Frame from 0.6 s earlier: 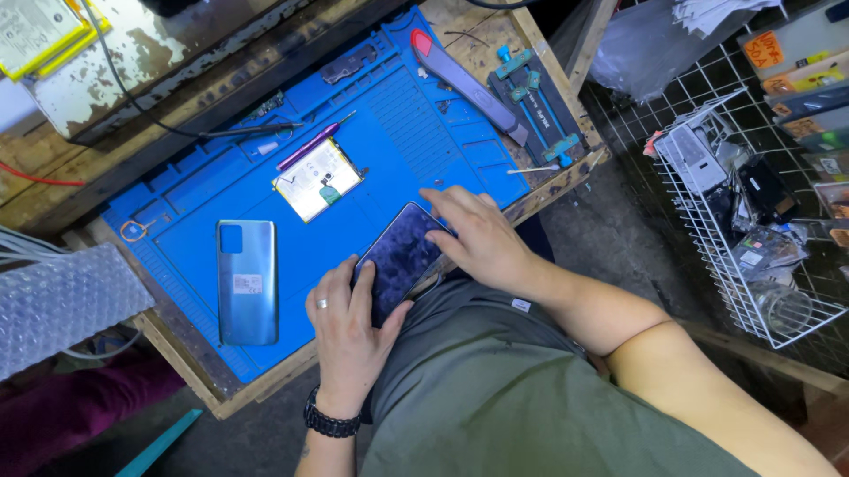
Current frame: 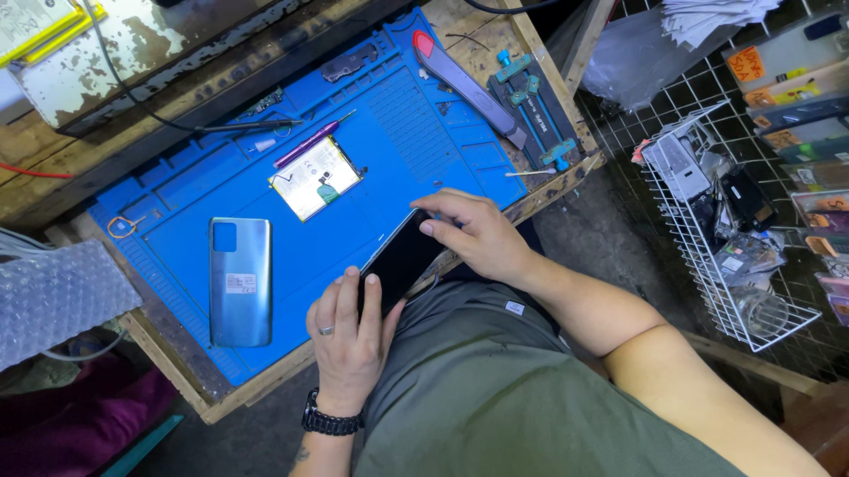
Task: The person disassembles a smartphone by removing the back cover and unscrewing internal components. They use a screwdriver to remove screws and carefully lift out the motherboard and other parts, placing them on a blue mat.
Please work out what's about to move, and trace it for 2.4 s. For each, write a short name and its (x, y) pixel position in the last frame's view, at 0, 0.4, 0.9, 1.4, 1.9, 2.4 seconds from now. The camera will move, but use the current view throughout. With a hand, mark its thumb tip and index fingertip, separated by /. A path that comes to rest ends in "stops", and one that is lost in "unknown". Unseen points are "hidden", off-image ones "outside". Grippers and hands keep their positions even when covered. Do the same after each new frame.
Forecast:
smartphone with black screen: (395, 264) (397, 268) (367, 251) (372, 260) (372, 259) (334, 246)
left hand: (397, 304)/(372, 278) (404, 308)/(373, 279) (354, 274)/(345, 261) (359, 277)/(353, 268) (365, 280)/(354, 261) (323, 300)/(284, 246)
right hand: (425, 228)/(413, 205) (429, 230)/(415, 216) (420, 236)/(400, 224) (419, 242)/(400, 234) (424, 238)/(404, 230) (369, 211)/(350, 190)

